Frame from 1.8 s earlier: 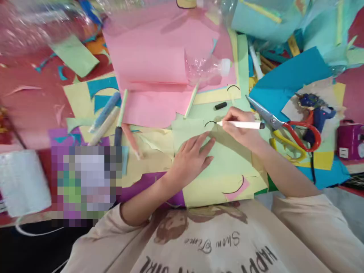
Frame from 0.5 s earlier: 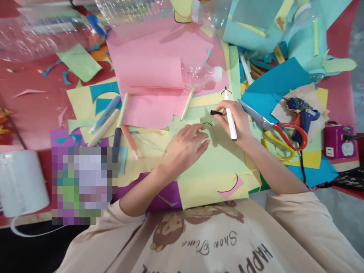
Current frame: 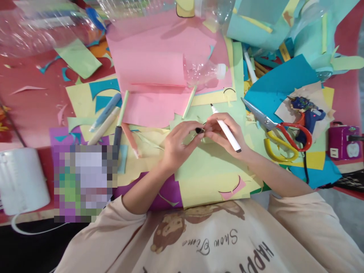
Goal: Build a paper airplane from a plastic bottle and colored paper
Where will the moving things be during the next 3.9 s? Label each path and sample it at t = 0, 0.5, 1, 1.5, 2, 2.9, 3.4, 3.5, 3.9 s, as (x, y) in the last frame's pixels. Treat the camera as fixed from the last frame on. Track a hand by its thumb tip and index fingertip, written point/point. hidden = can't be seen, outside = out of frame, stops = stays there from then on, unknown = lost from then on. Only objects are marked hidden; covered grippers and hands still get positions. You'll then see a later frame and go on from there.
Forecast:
white marker pen: (226, 130) (234, 125) (226, 130) (219, 126) (163, 96) (165, 102) stops
black marker cap: (200, 130) (196, 130) (197, 134) (189, 125) (137, 98) (143, 109) stops
small folded light green paper: (208, 131) (208, 131) (208, 131) (208, 131) (208, 131) (206, 132) (209, 139) (208, 138) (204, 133)
left hand: (203, 133)/(204, 128) (199, 132)/(200, 127) (203, 136)/(204, 132) (193, 125)/(194, 122) (157, 109)/(126, 85) (206, 133)/(213, 140) (210, 142)/(218, 148) (210, 141)/(217, 148) (205, 133)/(214, 143)
right hand: (207, 136)/(209, 121) (222, 123)/(221, 125) (214, 132)/(215, 131) (208, 140)/(208, 121) (208, 142)/(209, 133) (213, 131)/(213, 119) (214, 131)/(217, 139) (213, 131)/(214, 136) (255, 135)/(249, 126)

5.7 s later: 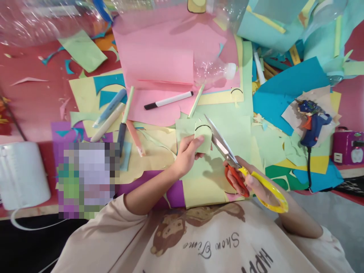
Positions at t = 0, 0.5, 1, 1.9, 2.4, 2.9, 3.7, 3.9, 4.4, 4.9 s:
small folded light green paper: (203, 136) (205, 137) (205, 137) (205, 136) (203, 133) (204, 137) (201, 134) (200, 133) (197, 129) (197, 129)
left hand: (204, 136)/(207, 151) (209, 135)/(204, 151) (208, 135)/(209, 150) (209, 138)/(216, 148) (212, 139)/(215, 150) (212, 144)/(210, 159) (207, 141)/(209, 154) (206, 140)/(208, 153) (202, 135)/(206, 150) (201, 135)/(204, 148)

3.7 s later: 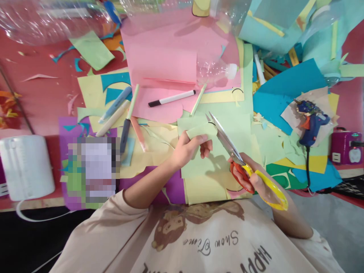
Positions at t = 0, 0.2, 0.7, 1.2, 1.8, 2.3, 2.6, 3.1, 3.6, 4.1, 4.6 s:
small folded light green paper: (202, 130) (202, 129) (199, 125) (199, 126) (198, 126) (198, 124) (199, 124) (217, 130) (217, 130) (217, 130) (220, 127)
light green paper strip: hidden hidden hidden hidden hidden hidden hidden (194, 128) (197, 128) (198, 118) (204, 137)
red and yellow handled scissors: (239, 159) (239, 159) (238, 160) (239, 161) (239, 162) (240, 163) (249, 154) (255, 152) (264, 137) (270, 127) (269, 125)
left hand: (208, 137)/(209, 150) (207, 136)/(209, 149) (203, 132)/(207, 146) (203, 131)/(205, 144) (201, 130)/(203, 140) (201, 126)/(203, 140) (207, 130)/(201, 149) (198, 131)/(199, 121) (198, 130)/(198, 125) (180, 117)/(180, 122) (203, 138)/(207, 138)

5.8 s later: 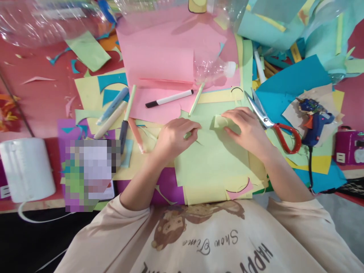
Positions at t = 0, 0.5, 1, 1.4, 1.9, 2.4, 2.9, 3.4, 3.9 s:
small folded light green paper: (221, 121) (223, 127) (215, 129) (212, 127) (210, 125) stops
left hand: (195, 129)/(199, 130) (193, 130)/(201, 130) (195, 147)/(208, 135) (200, 142)/(213, 132) (200, 143)/(212, 135) stops
right hand: (228, 126)/(219, 119) (236, 127)/(224, 129) (228, 134)/(217, 136) (228, 135)/(214, 136) (226, 138)/(215, 139) stops

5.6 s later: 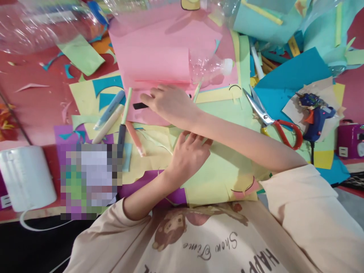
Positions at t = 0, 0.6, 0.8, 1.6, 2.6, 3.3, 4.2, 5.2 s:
white marker pen: (168, 100) (236, 90) (236, 90) (254, 78) (224, 126) (227, 123) (234, 122) (243, 98)
black marker cap: (140, 105) (229, 89) (230, 88) (229, 93) stops
left hand: (202, 144)/(210, 141) (203, 145)/(215, 135) stops
right hand: (153, 104)/(148, 110) (230, 93)/(228, 96) (230, 91)/(229, 94) (242, 93)/(230, 99) (209, 126)/(211, 128) (211, 122)/(214, 125) (219, 119)/(228, 125) (233, 102)/(230, 87)

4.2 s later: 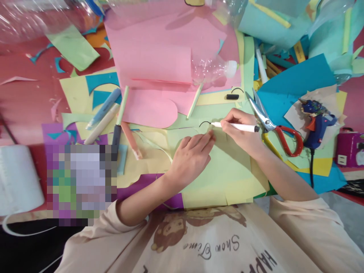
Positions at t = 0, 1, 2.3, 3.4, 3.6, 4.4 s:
white marker pen: (235, 127) (246, 102) (235, 127) (243, 125) stops
black marker cap: (232, 96) (232, 96) (199, 130) (213, 150) stops
left hand: (203, 149)/(214, 139) (203, 147)/(213, 138) (198, 132)/(193, 129) (209, 145)/(209, 148) stops
right hand: (220, 123)/(230, 130) (235, 105)/(233, 90) (245, 112)/(231, 125) (222, 120)/(222, 124) (220, 124)/(220, 129) (221, 123)/(222, 130)

